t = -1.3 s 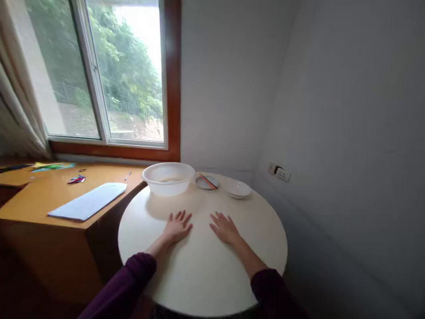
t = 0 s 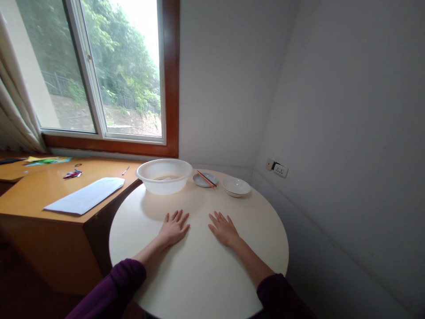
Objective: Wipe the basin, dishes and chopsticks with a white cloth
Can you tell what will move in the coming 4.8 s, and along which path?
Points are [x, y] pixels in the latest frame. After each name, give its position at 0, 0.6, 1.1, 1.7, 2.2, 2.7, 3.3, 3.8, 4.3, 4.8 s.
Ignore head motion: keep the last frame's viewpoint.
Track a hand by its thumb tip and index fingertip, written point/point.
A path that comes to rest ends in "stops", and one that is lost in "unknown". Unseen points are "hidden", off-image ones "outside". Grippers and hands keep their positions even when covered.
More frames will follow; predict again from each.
white plastic basin: [165, 175] [165, 175] [165, 175] [165, 175] [165, 175] [167, 205] [175, 229] [187, 270] [195, 312] [201, 313]
white cloth: hidden hidden hidden hidden hidden [176, 226] [176, 226] [185, 236] [200, 209] [164, 259]

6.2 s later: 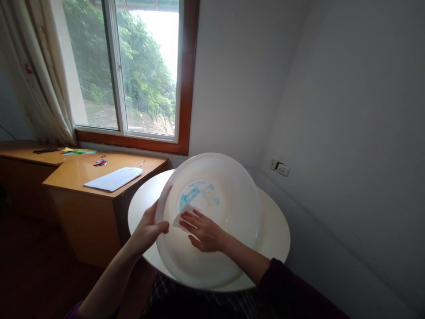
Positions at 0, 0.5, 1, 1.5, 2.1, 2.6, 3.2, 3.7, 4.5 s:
white plastic basin: [208, 220] [213, 223] [205, 218] [210, 222] [209, 220] [192, 210] [202, 203] [209, 202] [205, 204]
white cloth: [184, 217] [213, 179] [208, 234] [184, 189] [210, 189] [240, 188] [178, 236] [208, 226] [206, 230]
left hand: [171, 225]/[174, 187] [171, 231]/[180, 191] [166, 222]/[166, 187] [171, 228]/[172, 193] [172, 226]/[171, 197] [160, 216]/[154, 195] [170, 213]/[172, 191] [180, 211]/[164, 184] [176, 223]/[162, 201]
right hand: [190, 237]/[179, 223] [207, 195]/[209, 178] [208, 250]/[204, 236] [181, 204]/[180, 188] unknown

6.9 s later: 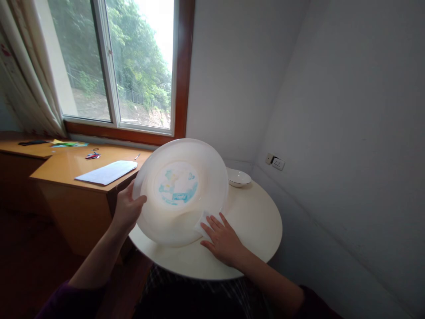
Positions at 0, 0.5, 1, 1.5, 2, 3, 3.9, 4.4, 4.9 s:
white plastic basin: [181, 192] [181, 192] [186, 190] [185, 190] [183, 190] [178, 193] [180, 201] stops
white cloth: [207, 222] [190, 229] [185, 226] [195, 224] [196, 224] [194, 219] [183, 222] [179, 218] [198, 219]
left hand: [144, 196]/[147, 178] [147, 193]/[150, 175] [163, 217]/[151, 211] [155, 202]/[151, 202] [154, 205]/[152, 207] [145, 196]/[145, 197] [137, 186]/[131, 190] [169, 221]/[177, 217] [147, 197]/[152, 201]
right hand: [201, 241]/[201, 224] [189, 235]/[184, 225] [177, 236]/[177, 222] [193, 235]/[190, 224] [191, 233]/[186, 224] [202, 228]/[191, 219] [187, 225]/[180, 224] [172, 227]/[176, 229] [196, 219]/[196, 222]

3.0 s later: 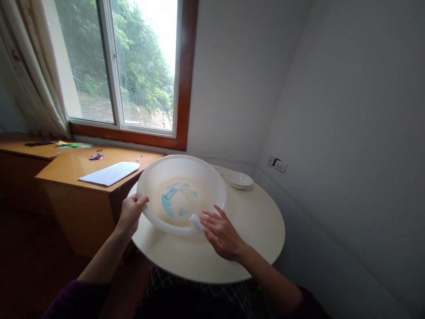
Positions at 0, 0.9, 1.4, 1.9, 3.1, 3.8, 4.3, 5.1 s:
white plastic basin: [182, 195] [184, 203] [184, 202] [184, 202] [188, 202] stops
white cloth: [197, 222] [187, 225] [183, 220] [201, 221] [206, 220] [202, 220] [210, 217] [193, 221]
left hand: [150, 198]/[149, 198] [141, 188]/[135, 192] [173, 223]/[181, 219] [152, 199]/[156, 202] [158, 196]/[162, 197] [173, 205]/[178, 203] [159, 194]/[162, 198] [189, 231]/[181, 224]
right hand: [205, 231]/[194, 221] [191, 227]/[184, 226] [176, 229]/[180, 231] [200, 221]/[200, 224] [206, 219]/[207, 224] [200, 220]/[202, 225] [211, 217]/[208, 221] [193, 230]/[190, 220]

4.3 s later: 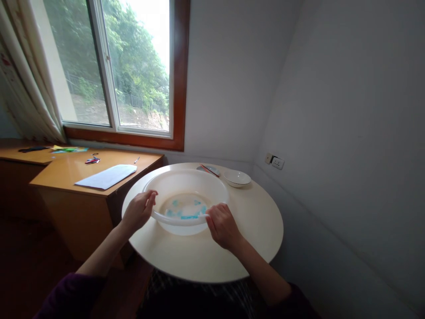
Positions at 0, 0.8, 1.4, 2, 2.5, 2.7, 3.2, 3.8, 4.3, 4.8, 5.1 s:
white plastic basin: [185, 201] [185, 199] [182, 198] [179, 180] [171, 189] [171, 190] [164, 174] [151, 160] [155, 159] [155, 172] [158, 170]
white cloth: [207, 216] [190, 220] [242, 188] [177, 183] [197, 150] [209, 150] [187, 173] [155, 207] [157, 210] [177, 197] [179, 193]
left hand: [155, 196]/[158, 199] [187, 231]/[178, 224] [167, 211]/[162, 217] [152, 185]/[152, 198] [133, 183]/[138, 205] [115, 180]/[121, 201] [104, 183]/[111, 184] [103, 190]/[129, 199] [106, 187]/[130, 198] [114, 190]/[134, 196] [113, 188]/[134, 196]
right hand: [208, 215]/[206, 220] [190, 229]/[187, 220] [247, 194]/[245, 191] [160, 205]/[158, 183] [194, 152]/[189, 145] [212, 150]/[200, 152] [210, 176]/[202, 174] [173, 214]/[162, 205] [165, 205]/[157, 215] [170, 199]/[169, 206] [171, 204]/[165, 199]

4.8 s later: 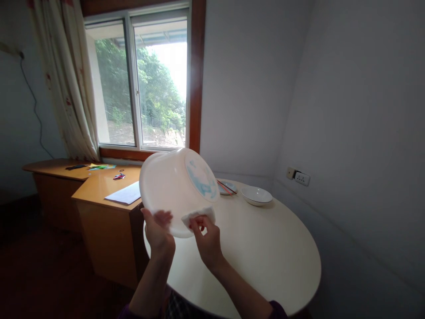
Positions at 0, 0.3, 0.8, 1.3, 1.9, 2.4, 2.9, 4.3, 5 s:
white plastic basin: [178, 191] [180, 189] [186, 192] [193, 203] [191, 202] [187, 196] [194, 206] [181, 183] [171, 197]
white cloth: [198, 216] [200, 212] [186, 203] [225, 161] [219, 186] [212, 213] [232, 176] [242, 219] [242, 228]
left hand: [143, 207]/[159, 213] [143, 206]/[160, 213] [145, 207]/[158, 217] [145, 212]/[152, 215] [146, 212]/[154, 217] [142, 212]/[153, 221] [149, 213]/[157, 216] [166, 207]/[157, 219] [174, 225]/[167, 227]
right hand: [192, 218]/[190, 224] [193, 223]/[187, 217] [187, 218]/[172, 207] [229, 158]/[221, 154] [237, 218]/[243, 205] [210, 227]/[209, 206] [231, 183]/[228, 169] [249, 217]/[245, 211] [244, 228]/[244, 221]

